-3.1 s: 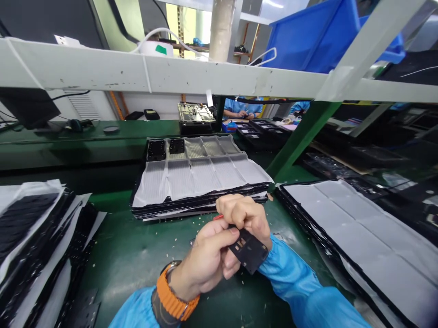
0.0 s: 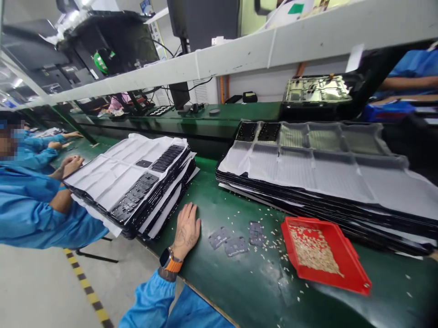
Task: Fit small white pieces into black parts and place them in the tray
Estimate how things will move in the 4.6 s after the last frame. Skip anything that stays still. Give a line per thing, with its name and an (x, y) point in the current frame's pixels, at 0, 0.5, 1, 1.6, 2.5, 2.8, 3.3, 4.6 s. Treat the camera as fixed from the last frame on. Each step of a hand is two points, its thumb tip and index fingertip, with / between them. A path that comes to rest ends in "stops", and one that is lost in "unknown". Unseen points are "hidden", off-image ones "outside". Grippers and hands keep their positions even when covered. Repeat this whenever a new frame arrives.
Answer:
black plastic plate: hidden (189, 213) (236, 216) (311, 176) (265, 151) (268, 150) (273, 155) (281, 155)
left hand: (196, 218)/(195, 206) (191, 217)/(187, 211) (224, 205)/(223, 210) (299, 193)/(288, 210) (268, 173)/(278, 176) (267, 174)/(277, 175) (270, 176)/(279, 180) (273, 176)/(279, 179)

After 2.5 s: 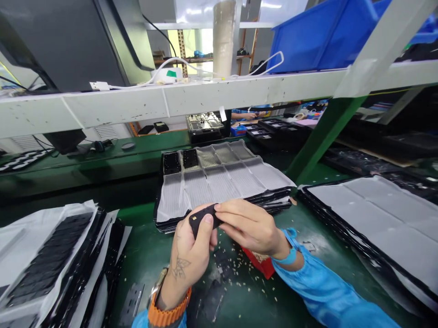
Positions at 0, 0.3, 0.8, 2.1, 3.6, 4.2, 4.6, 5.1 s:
black plastic plate: (205, 220) (205, 219) (208, 221) (209, 219) (212, 225) (211, 222) (211, 223) (218, 216)
left hand: (210, 213)/(216, 208) (209, 214)/(216, 207) (212, 214)/(219, 211) (214, 213)/(218, 209) (220, 218)/(232, 215) (217, 219)/(224, 213) (218, 220)/(225, 216) (219, 214)/(223, 213)
right hand: (223, 225)/(214, 218) (223, 223)/(214, 218) (224, 226)/(220, 230) (237, 218)/(229, 217) (226, 234)/(212, 232) (226, 230)/(210, 229) (225, 230)/(213, 233) (249, 200)/(242, 204)

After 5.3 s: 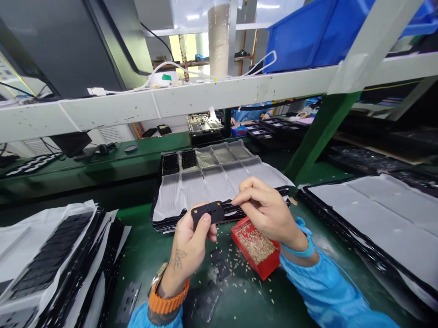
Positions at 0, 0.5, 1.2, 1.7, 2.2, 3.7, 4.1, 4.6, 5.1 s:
black plastic plate: (207, 214) (211, 216) (215, 218) (213, 215) (211, 219) (247, 257) (239, 249) stops
left hand: (208, 211)/(213, 209) (211, 215)/(216, 212) (215, 217)/(220, 221) (205, 213)/(210, 217) (200, 211)/(204, 230) (253, 245)/(246, 258) (244, 239)/(247, 237) (246, 241)/(246, 243) (245, 239)/(246, 244)
right hand: (243, 197)/(234, 206) (225, 211)/(219, 207) (221, 207)/(225, 211) (220, 207)/(223, 210) (217, 215)/(220, 215) (263, 235)/(253, 244) (264, 220)/(245, 228) (263, 227)/(248, 238) (274, 238)/(249, 239)

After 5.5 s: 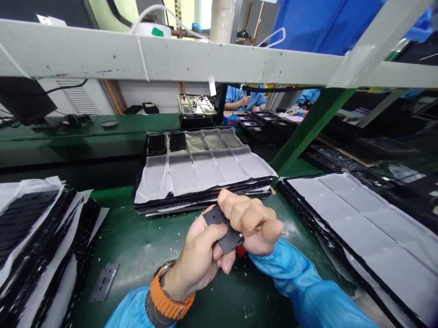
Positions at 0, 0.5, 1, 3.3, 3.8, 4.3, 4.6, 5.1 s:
black plastic plate: (105, 282) (105, 282) (105, 282) (105, 282) (106, 277) (157, 245) (206, 213) (190, 201)
right hand: (281, 226)/(248, 235) (285, 243)/(250, 244) (278, 208)/(251, 228) (196, 143)/(196, 142) unknown

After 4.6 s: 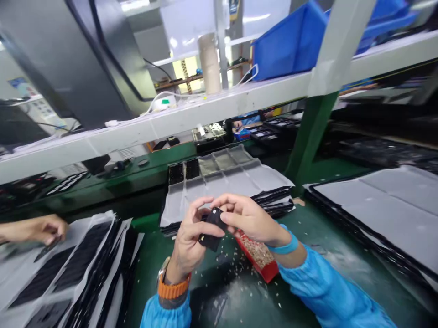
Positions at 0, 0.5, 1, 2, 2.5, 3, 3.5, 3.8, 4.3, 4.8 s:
black plastic plate: (212, 229) (199, 219) (194, 225) (197, 219) (205, 221) (199, 226) (200, 227) (199, 225) (198, 227) (201, 226)
left hand: (215, 230)/(222, 233) (205, 218)/(210, 208) (201, 223)/(207, 211) (201, 216)/(206, 211) (211, 220)/(217, 215) (210, 226)/(218, 212) (209, 227)/(221, 218) (212, 222)/(221, 216) (210, 227)/(220, 216) (213, 222)/(221, 218)
right hand: (215, 214)/(208, 208) (214, 214)/(211, 206) (211, 227)/(201, 226) (237, 197)/(230, 203) (221, 222)/(208, 230) (208, 235)/(193, 235) (207, 235)/(193, 238) (207, 238)/(196, 233) (210, 234)/(194, 235) (213, 231)/(203, 228)

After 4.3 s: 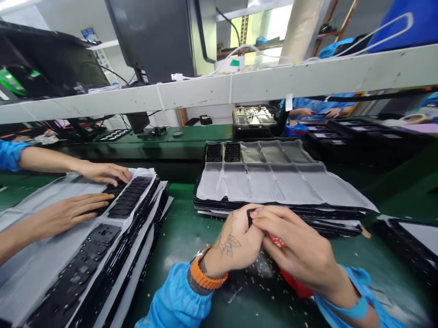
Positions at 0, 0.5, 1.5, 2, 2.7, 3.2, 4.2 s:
black plastic plate: (252, 217) (259, 217) (346, 207) (327, 191) (284, 203) (273, 205) (276, 204)
black plastic plate: hidden hidden (172, 191) (181, 181) (182, 234) stops
left hand: (264, 221)/(279, 214) (272, 219)/(278, 216) (190, 177)/(184, 175) (186, 187)/(181, 184) (287, 216)/(275, 201) (277, 205)/(272, 198) (271, 197)/(270, 208)
right hand: (265, 229)/(251, 225) (278, 230)/(271, 223) (358, 210)/(360, 223) (347, 193)/(331, 185) (299, 202)/(288, 198) (288, 196)/(280, 202) (284, 201)/(278, 200)

